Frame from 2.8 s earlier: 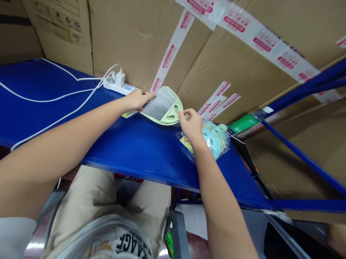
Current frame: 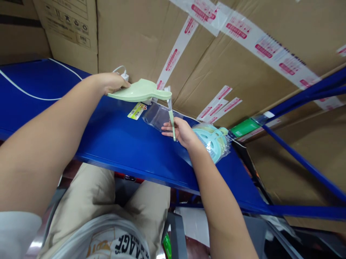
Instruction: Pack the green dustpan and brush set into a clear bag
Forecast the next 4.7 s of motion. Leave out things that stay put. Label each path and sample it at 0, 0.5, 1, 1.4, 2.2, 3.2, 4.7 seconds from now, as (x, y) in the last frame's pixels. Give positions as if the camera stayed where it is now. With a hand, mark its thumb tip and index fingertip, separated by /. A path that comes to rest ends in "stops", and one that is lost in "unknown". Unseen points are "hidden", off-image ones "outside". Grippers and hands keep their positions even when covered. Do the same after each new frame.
green dustpan: (139, 91) (143, 111) (143, 118) stops
green brush with white bristles: (171, 117) (183, 110) (173, 117) (171, 122) (169, 120) (172, 115) (147, 107)
left hand: (130, 87)/(131, 88) (139, 104)/(142, 104) (138, 107)/(134, 107) (138, 105)/(138, 103) (141, 95)/(145, 95) (139, 94)/(144, 96) (127, 79)/(127, 81)
right hand: (168, 119)/(169, 121) (179, 116)/(181, 118) (175, 122)/(173, 123) (182, 120)/(177, 118) (176, 126)/(174, 125) (176, 128)/(169, 123) (163, 119)/(155, 118)

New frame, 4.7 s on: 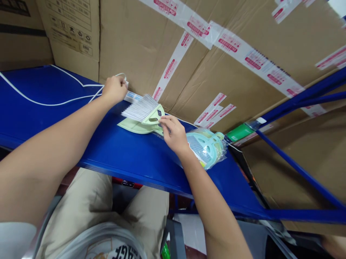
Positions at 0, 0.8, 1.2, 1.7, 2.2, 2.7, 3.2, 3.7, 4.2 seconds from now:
green brush with white bristles: (146, 113) (143, 122) (142, 122) (142, 123) (142, 123) (141, 128) stops
left hand: (128, 86)/(127, 88) (125, 85)/(126, 87) (125, 85)/(127, 88) (125, 88)/(129, 91) (129, 93)/(134, 95) (153, 132)/(154, 130) stops
right hand: (162, 124)/(154, 124) (158, 129)/(152, 129) (155, 135)/(153, 128) (155, 134)/(155, 134) (154, 135)/(150, 136) (154, 136)/(149, 133) (154, 132)/(158, 122) (154, 130)/(156, 129) (158, 127)/(157, 127)

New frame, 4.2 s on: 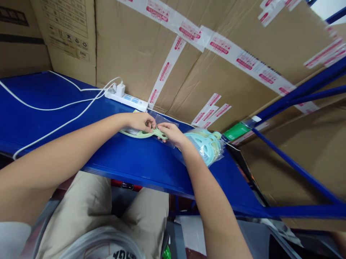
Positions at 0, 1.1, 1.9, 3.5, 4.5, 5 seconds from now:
green dustpan: (139, 133) (141, 133) (161, 114) (135, 102) (152, 106) (150, 105)
green brush with white bristles: (140, 131) (142, 130) (161, 113) (136, 104) (152, 106) (151, 105)
left hand: (151, 134)/(152, 132) (148, 131)/(154, 130) (156, 100)/(153, 109) (135, 102)/(133, 100) (146, 101)/(150, 102) (145, 100)/(147, 100)
right hand: (155, 129)/(154, 129) (157, 131)/(158, 127) (174, 118)/(179, 120) (178, 124)/(179, 118) (175, 121)/(177, 115) (175, 118)/(178, 119)

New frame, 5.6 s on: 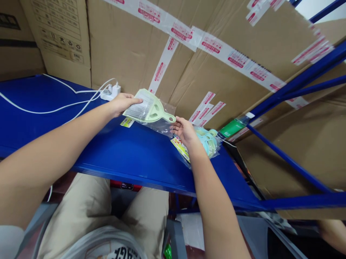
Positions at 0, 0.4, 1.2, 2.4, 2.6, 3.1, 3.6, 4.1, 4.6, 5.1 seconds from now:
green dustpan: (147, 109) (149, 111) (159, 113) (165, 121) (164, 123) (163, 126) (165, 125) (165, 118) (157, 118) (159, 119)
green brush with white bristles: (148, 109) (150, 111) (160, 112) (166, 121) (165, 123) (164, 125) (166, 124) (167, 116) (158, 117) (160, 118)
clear plastic bag: (157, 117) (154, 116) (153, 115) (160, 121) (159, 123) (158, 125) (160, 125) (161, 121) (154, 119) (156, 119)
left hand: (142, 104)/(138, 103) (142, 101)/(138, 104) (135, 99)/(132, 101) (132, 124)/(136, 116) (132, 123)/(136, 117) (138, 123)/(136, 115) (137, 121)/(136, 115) (138, 121)/(136, 116) (137, 121)/(136, 115) (135, 125)/(138, 115)
right hand: (171, 116)/(172, 120) (170, 120)/(173, 120) (178, 119)/(181, 119) (186, 123)/(187, 121) (186, 124)/(187, 122) (185, 126)/(186, 123) (188, 122)/(188, 121) (190, 105)/(190, 104) (180, 111)/(180, 109) (182, 119)/(184, 118)

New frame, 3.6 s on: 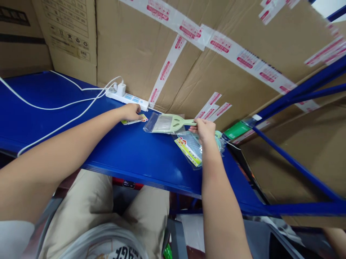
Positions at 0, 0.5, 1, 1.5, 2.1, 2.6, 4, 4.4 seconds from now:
green dustpan: (169, 124) (170, 117) (161, 117) (163, 118) (167, 118) (156, 128) (155, 133) (155, 133)
green brush with white bristles: (170, 123) (172, 115) (163, 116) (165, 117) (168, 117) (157, 128) (156, 132) (156, 132)
clear plastic bag: (164, 124) (165, 119) (158, 118) (160, 118) (163, 117) (152, 129) (153, 134) (153, 134)
yellow label card: (135, 119) (133, 120) (128, 120) (128, 120) (125, 117) (122, 114) (159, 121) (160, 120)
left hand: (141, 119)/(140, 113) (141, 119)/(140, 114) (141, 120)/(140, 114) (139, 123)/(142, 114) (138, 118)/(139, 115) (142, 105)/(139, 104) (155, 123)/(156, 120) (154, 124)/(157, 121)
right hand: (192, 121)/(193, 121) (195, 104)/(196, 103) (185, 111)/(185, 109) (186, 119)/(189, 118) (188, 119)/(191, 118) (175, 131)/(177, 130) (156, 122)/(155, 121) (155, 122)/(155, 119)

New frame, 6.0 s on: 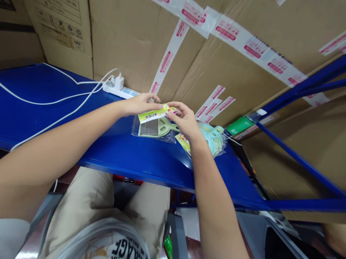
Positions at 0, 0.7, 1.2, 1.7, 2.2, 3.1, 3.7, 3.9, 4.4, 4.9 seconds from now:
green dustpan: (156, 127) (156, 127) (156, 127) (156, 127) (156, 127) (156, 127) (156, 127) (158, 123) (162, 125) (162, 125)
clear plastic bag: (153, 129) (145, 125) (146, 126) (148, 125) (149, 126) (150, 126) (154, 125) stops
yellow label card: (156, 114) (134, 96) (135, 98) (133, 103) (129, 122) (144, 122) (147, 124) stops
left hand: (162, 109)/(161, 105) (136, 89)/(137, 86) (137, 92)/(134, 89) (137, 99)/(135, 95) (137, 118)/(138, 116) (145, 115)/(143, 107) (146, 120)/(147, 109) (145, 120)/(149, 108) (147, 122)/(149, 113) (149, 121)/(151, 109)
right hand: (164, 114)/(165, 107) (142, 121)/(150, 126) (140, 123)/(144, 119) (142, 119)/(146, 121) (145, 119)/(152, 123) (147, 118)/(152, 123) (162, 110)/(164, 117) (173, 115)/(174, 121) (174, 120)/(174, 124) (173, 121)/(172, 124)

